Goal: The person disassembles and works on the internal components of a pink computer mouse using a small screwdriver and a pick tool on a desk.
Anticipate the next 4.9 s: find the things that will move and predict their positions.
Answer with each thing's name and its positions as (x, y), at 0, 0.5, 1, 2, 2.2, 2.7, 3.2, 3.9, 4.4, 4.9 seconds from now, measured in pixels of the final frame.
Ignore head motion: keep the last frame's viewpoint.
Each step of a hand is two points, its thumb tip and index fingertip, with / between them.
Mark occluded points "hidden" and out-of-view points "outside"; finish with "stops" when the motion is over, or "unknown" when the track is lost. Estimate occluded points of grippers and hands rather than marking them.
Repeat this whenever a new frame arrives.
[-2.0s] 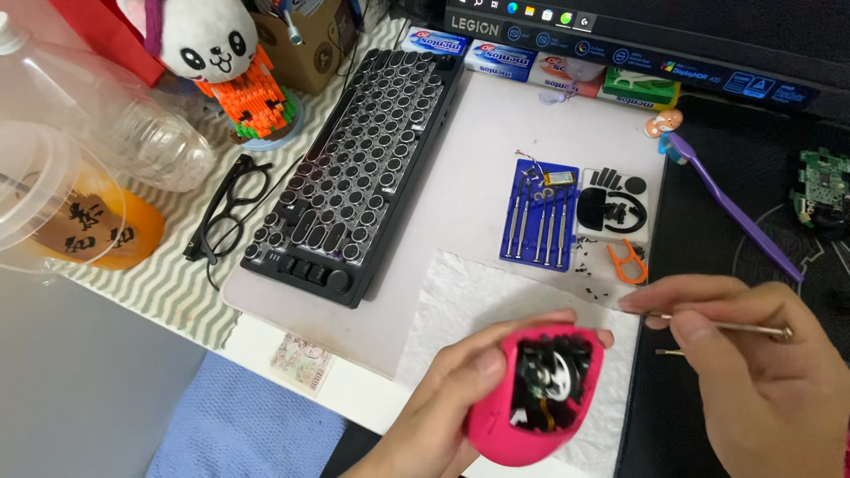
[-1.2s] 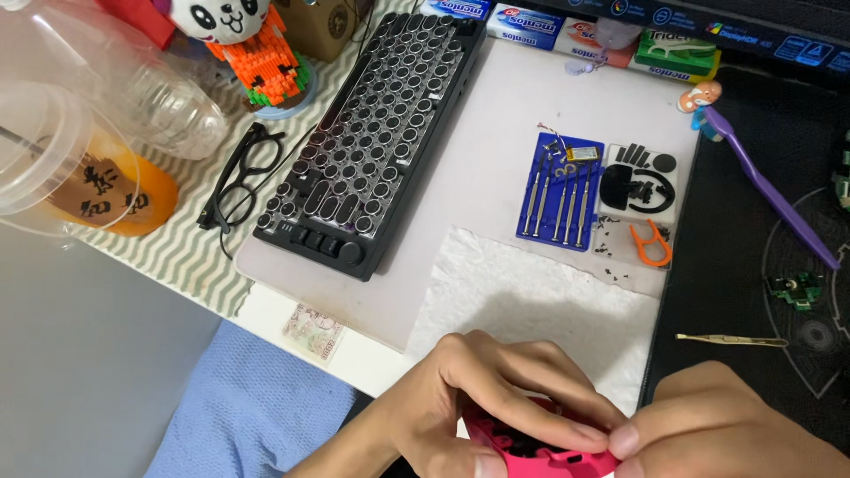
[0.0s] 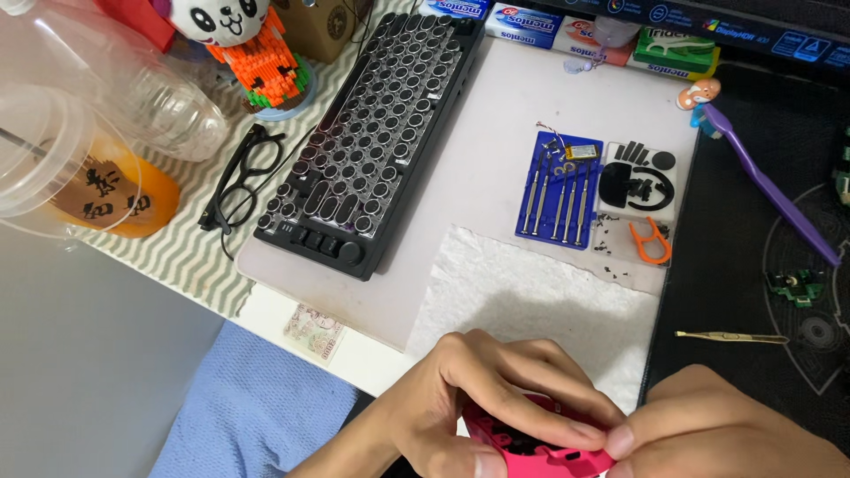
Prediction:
pink computer mouse: (538, 446) (536, 439) (532, 412) (489, 297) (537, 324) (550, 315) (550, 309) (551, 302) stops
small silver screwdriver: hidden hidden (700, 453) (847, 268) (811, 258) (683, 273) (674, 272) (683, 272) (677, 277) (665, 278)
left hand: (513, 460)/(596, 445) (505, 456)/(593, 437) (506, 442)/(585, 404) (462, 242)/(522, 229) (525, 272)/(574, 265) (546, 285)/(571, 261) (546, 282)/(570, 261) (545, 277)/(566, 255) stops
right hand: outside/(621, 468) outside/(628, 464) (642, 445)/(638, 434) (809, 254)/(770, 253) (773, 256)/(760, 241) (670, 275)/(666, 269) (662, 272)/(657, 267) (673, 271)/(676, 276) (670, 277)/(667, 272) (649, 277)/(654, 280)

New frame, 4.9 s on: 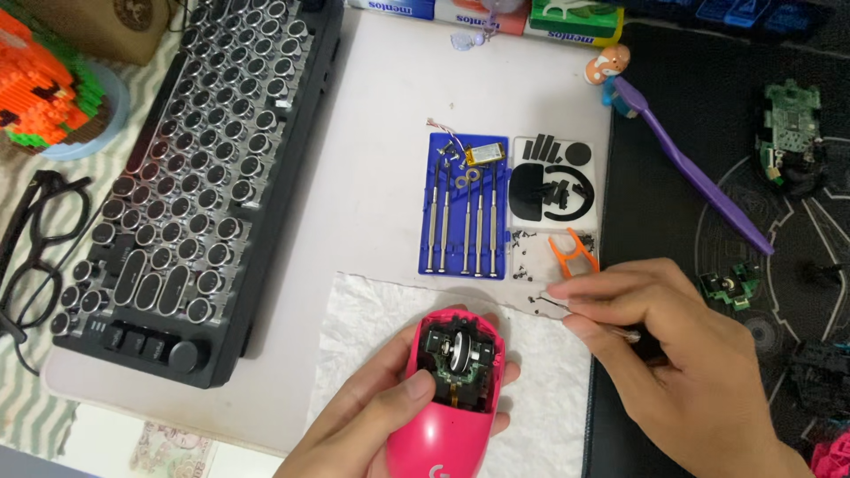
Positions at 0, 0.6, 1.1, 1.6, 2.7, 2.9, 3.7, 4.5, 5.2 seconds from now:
pink computer mouse: (450, 398) (449, 407) (450, 412) (449, 422) outside outside outside (494, 470) (492, 465)
small silver screwdriver: (591, 319) (568, 329) (588, 325) (566, 344) (653, 415) (646, 417) (639, 420) (588, 375) (595, 365)
left hand: (430, 376)/(468, 312) (439, 388)/(469, 317) (442, 411)/(467, 322) (438, 406)/(468, 326) (465, 429)/(530, 354) (467, 430)/(525, 357) (485, 459)/(515, 347) (491, 450)/(504, 340) (485, 440)/(501, 339)
right hand: (573, 318)/(580, 322) (574, 354)/(588, 358) (580, 332)/(576, 336) (567, 358)/(607, 388) (623, 412)/(648, 403) (614, 415)/(638, 406) (601, 412)/(626, 410) (577, 397)/(557, 345) (580, 381)/(560, 336)

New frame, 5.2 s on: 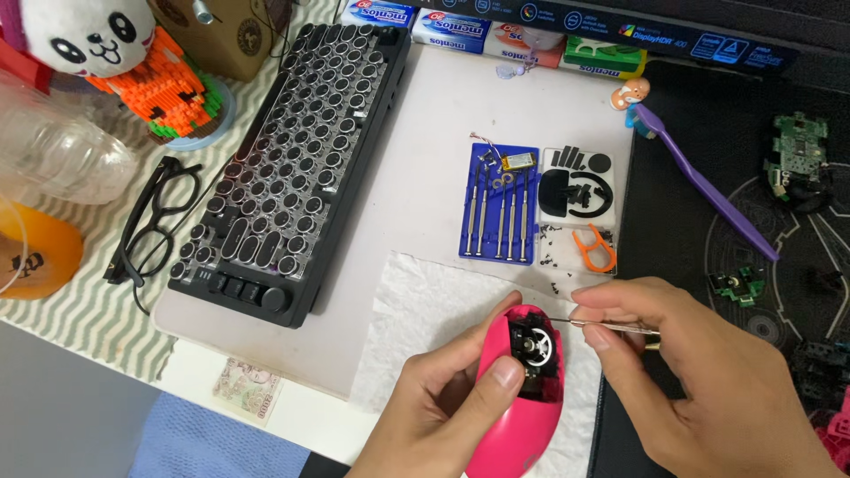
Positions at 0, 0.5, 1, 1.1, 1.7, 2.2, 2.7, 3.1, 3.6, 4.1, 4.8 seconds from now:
pink computer mouse: (519, 392) (507, 385) (502, 396) (505, 394) (537, 393) (554, 377) (550, 381) (556, 382) (563, 392) (550, 380) (559, 370)
small silver screwdriver: (608, 325) (625, 302) (585, 277) (581, 279) (579, 289) (597, 288) (610, 284) (607, 294) (609, 294) (629, 292) (603, 300)
left hand: (516, 365)/(531, 301) (499, 347)/(520, 306) (495, 369)/(514, 338) (496, 372)/(514, 344) (544, 393)/(550, 282) (546, 353)/(543, 271) (527, 370)/(549, 269) (544, 357)/(556, 275) (539, 386)/(564, 304) (531, 359)/(547, 282) (543, 350)/(558, 268)
right hand: (595, 337)/(580, 302) (616, 310)/(602, 285) (602, 286)/(571, 260) (599, 293)/(565, 266) (587, 305)/(572, 274) (608, 301)/(598, 268) (599, 287)/(588, 277) (605, 289)/(593, 278) (600, 288)/(587, 281) (613, 287)/(595, 279) (599, 295)/(582, 282)

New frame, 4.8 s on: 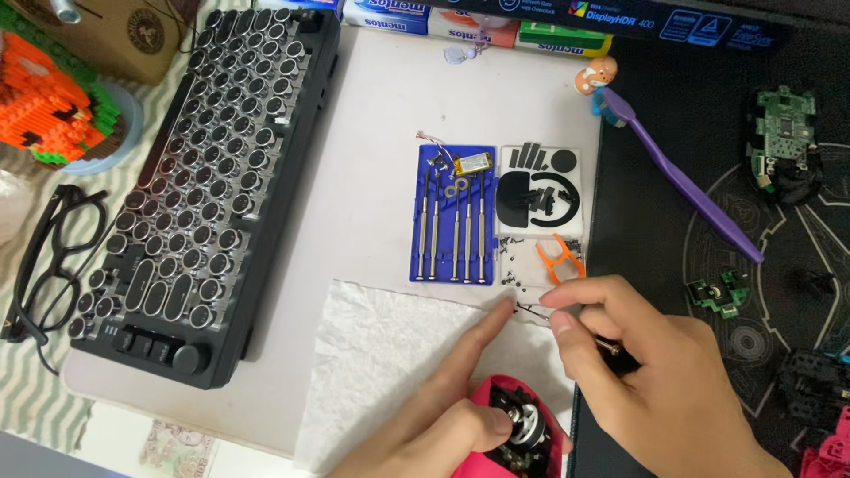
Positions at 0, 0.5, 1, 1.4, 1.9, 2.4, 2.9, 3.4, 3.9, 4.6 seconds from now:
pink computer mouse: (515, 433) (513, 428) (471, 432) (449, 437) (430, 444) (440, 436) (439, 418) (433, 418) (428, 442) (432, 457)
small silver screwdriver: (568, 328) (580, 330) (616, 319) (616, 332) (610, 300) (605, 273) (600, 248) (598, 236) (624, 170) (659, 297)
orange plastic keycap puller: (560, 262) (560, 262) (560, 262) (560, 262) (560, 262) (560, 262) (564, 262) (549, 232) (533, 183) (533, 183)
left hand: (493, 415)/(515, 298) (491, 395)/(513, 298) (441, 409)/(498, 315) (429, 423)/(482, 344) (401, 439)/(477, 358) (403, 442)/(477, 359) (403, 419)/(469, 347) (388, 356)/(492, 370) (388, 374)/(490, 371) (401, 380)/(494, 386)
right hand: (564, 323)/(546, 306) (579, 322)/(559, 310) (609, 309)/(592, 292) (637, 351)/(615, 266) (579, 353)/(554, 308) (563, 360)/(540, 344) (584, 263)/(586, 267) (573, 241)/(578, 249) (585, 185)/(585, 166) (658, 319)/(647, 280)

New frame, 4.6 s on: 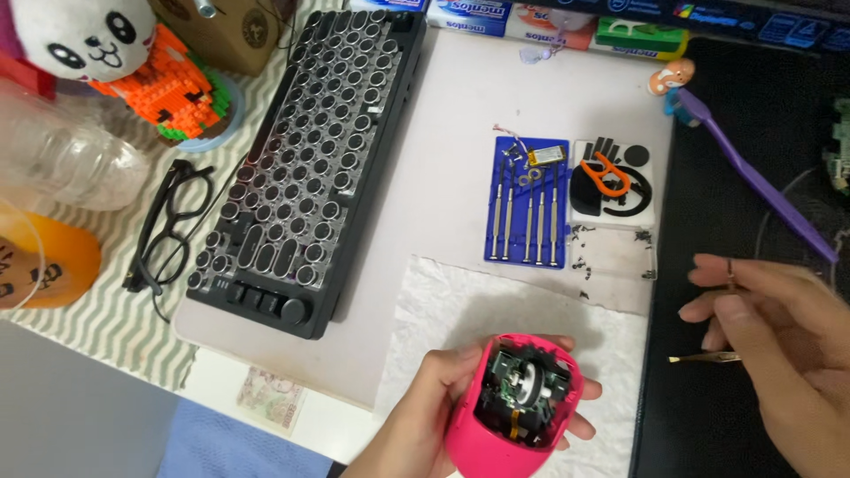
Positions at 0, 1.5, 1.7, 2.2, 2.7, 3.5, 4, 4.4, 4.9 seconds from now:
pink computer mouse: (513, 409) (447, 352) (458, 328) (494, 125) (481, 127) (478, 137) stops
small silver screwdriver: (732, 283) (834, 238) (798, 205) (733, 212) (696, 239) (708, 223) (704, 228) (710, 218) (720, 221)
left hand: (487, 339)/(569, 353) (420, 298)/(494, 294) (422, 269)/(515, 271) (452, 64)/(524, 68) (442, 83)/(514, 82) (449, 96)/(515, 94) (446, 96)/(512, 93) stops
right hand: (729, 304)/(721, 266) (804, 248)/(801, 242) (770, 213)/(770, 208) (714, 226)/(716, 206) (684, 250)/(681, 233) (697, 230)/(692, 222) (693, 229)/(681, 222) (707, 218)/(695, 206) (706, 219)/(706, 213)

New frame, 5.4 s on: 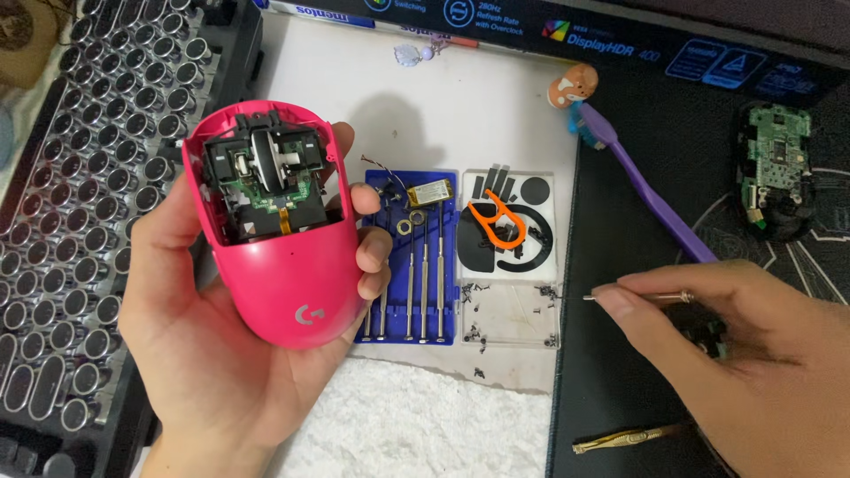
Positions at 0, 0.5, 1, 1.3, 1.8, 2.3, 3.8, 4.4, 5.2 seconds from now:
small silver screwdriver: (631, 297) (630, 299) (619, 321) (624, 317) (636, 316) (621, 318) (605, 320) (622, 317) (620, 326)
right hand: (610, 292)/(622, 282) (608, 289)/(621, 286) (596, 311)/(602, 326) (605, 304)/(627, 336) (616, 299)/(630, 326) (615, 302)/(644, 349) (598, 313)/(631, 348) (611, 295)/(635, 330) (608, 307)/(631, 342)

